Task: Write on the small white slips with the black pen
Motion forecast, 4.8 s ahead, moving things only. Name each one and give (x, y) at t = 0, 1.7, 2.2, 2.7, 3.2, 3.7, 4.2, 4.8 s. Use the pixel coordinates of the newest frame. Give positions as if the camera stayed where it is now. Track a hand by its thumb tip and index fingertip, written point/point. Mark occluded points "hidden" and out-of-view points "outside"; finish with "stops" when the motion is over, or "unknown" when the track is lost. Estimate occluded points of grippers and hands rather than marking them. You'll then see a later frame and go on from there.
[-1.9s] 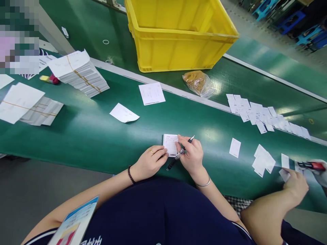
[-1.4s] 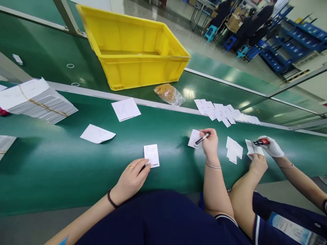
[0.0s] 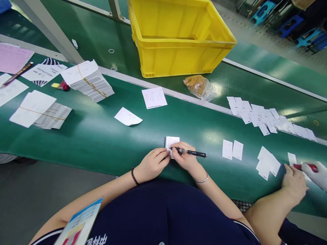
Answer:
black pen: (189, 152) hidden hidden (194, 145) (213, 133) (197, 153) (190, 150) (188, 150)
small white slip: (172, 146) (172, 146) (172, 146) (178, 149) (197, 134) stops

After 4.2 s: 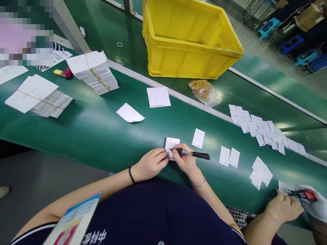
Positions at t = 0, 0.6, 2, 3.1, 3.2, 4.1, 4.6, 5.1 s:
black pen: (191, 153) (188, 154) (185, 153) (199, 151) (192, 153) (188, 155) (189, 155) (185, 153)
small white slip: (173, 148) (173, 148) (172, 149) (202, 140) stops
right hand: (174, 149)/(173, 152) (173, 149)/(172, 152) (180, 143)/(178, 141) (184, 146)/(180, 145) (177, 149)/(175, 147) (174, 150)/(171, 151) (174, 150)/(172, 152) (180, 142)/(176, 138)

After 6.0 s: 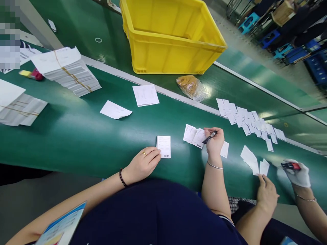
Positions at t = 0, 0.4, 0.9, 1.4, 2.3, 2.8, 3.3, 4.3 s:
black pen: (210, 137) (200, 147) (179, 150) (178, 151) (175, 149) (193, 147) (221, 143) (179, 152)
small white slip: (164, 147) (164, 147) (164, 147) (164, 147) (164, 147) (178, 147) (198, 140) (198, 140)
right hand: (206, 129)/(211, 130) (186, 139)/(181, 136) (165, 148)/(163, 149) (164, 148)/(162, 150) (169, 140)/(164, 135) (186, 137)/(193, 134) (213, 133)/(213, 129) (165, 149)/(162, 150)

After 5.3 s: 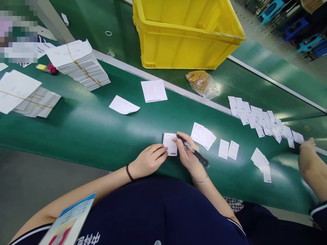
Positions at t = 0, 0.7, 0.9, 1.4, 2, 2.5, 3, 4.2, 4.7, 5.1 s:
black pen: (192, 150) (177, 146) (180, 146) (228, 144) (228, 147) (188, 148) (186, 150) (176, 148) (226, 145) (236, 155)
small white slip: (170, 144) (170, 144) (171, 144) (217, 143) (214, 144) (210, 144) (210, 144) (210, 144) hidden hidden
small white slip: hidden hidden hidden (170, 144) (170, 144) (170, 144) (170, 144) (170, 143) (212, 145) (212, 146)
right hand: (177, 141)/(174, 136) (174, 139)/(172, 135) (176, 138)/(178, 137) (226, 136)/(232, 137) (211, 141)/(205, 134) (171, 146)/(170, 144) (170, 147)/(168, 146) (175, 141)/(171, 140) (223, 138)/(227, 138) (224, 140)/(222, 134)

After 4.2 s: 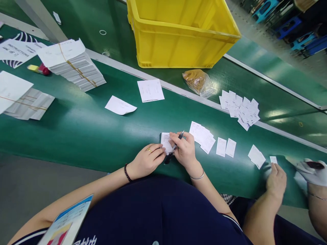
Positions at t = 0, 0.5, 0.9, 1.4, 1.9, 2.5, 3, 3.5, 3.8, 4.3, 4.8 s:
black pen: (174, 148) (223, 143) (233, 153) (188, 146) (184, 149) (184, 149) (185, 152) (176, 146) (187, 146) (229, 146) (191, 151)
small white slip: (168, 143) (210, 144) (209, 145) (209, 145) (209, 145) (209, 145) (209, 145) (209, 145) (209, 145) hidden hidden
small white slip: hidden (168, 143) (168, 143) (168, 143) (168, 143) (168, 143) (168, 143) (168, 143) (174, 144) (212, 148) (212, 149)
right hand: (173, 140)/(168, 139) (220, 136)/(225, 136) (221, 139)/(219, 133) (171, 143)/(170, 143) (169, 145)/(167, 146) (168, 145)/(166, 146) (175, 139)/(171, 134) (173, 139)/(171, 138) (184, 136)/(190, 136) (228, 140)/(232, 139) (175, 145)/(172, 140)

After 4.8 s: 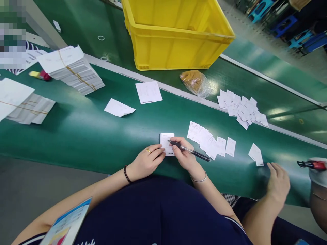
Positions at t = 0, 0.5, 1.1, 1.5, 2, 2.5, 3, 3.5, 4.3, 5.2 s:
black pen: (190, 151) (185, 148) (183, 150) (183, 150) (182, 147) (180, 148) (230, 153) (202, 148) (183, 149) (183, 148)
small white slip: (167, 144) (167, 144) (167, 144) (167, 144) (167, 144) (167, 144) (218, 152) (212, 152) stops
right hand: (173, 145)/(171, 141) (170, 145)/(167, 147) (168, 146)/(165, 146) (168, 145)/(166, 146) (178, 137)/(174, 132) (175, 140)/(178, 139) (229, 145)/(231, 146) (188, 142)/(184, 140) (168, 146)/(166, 147) (169, 145)/(168, 146)

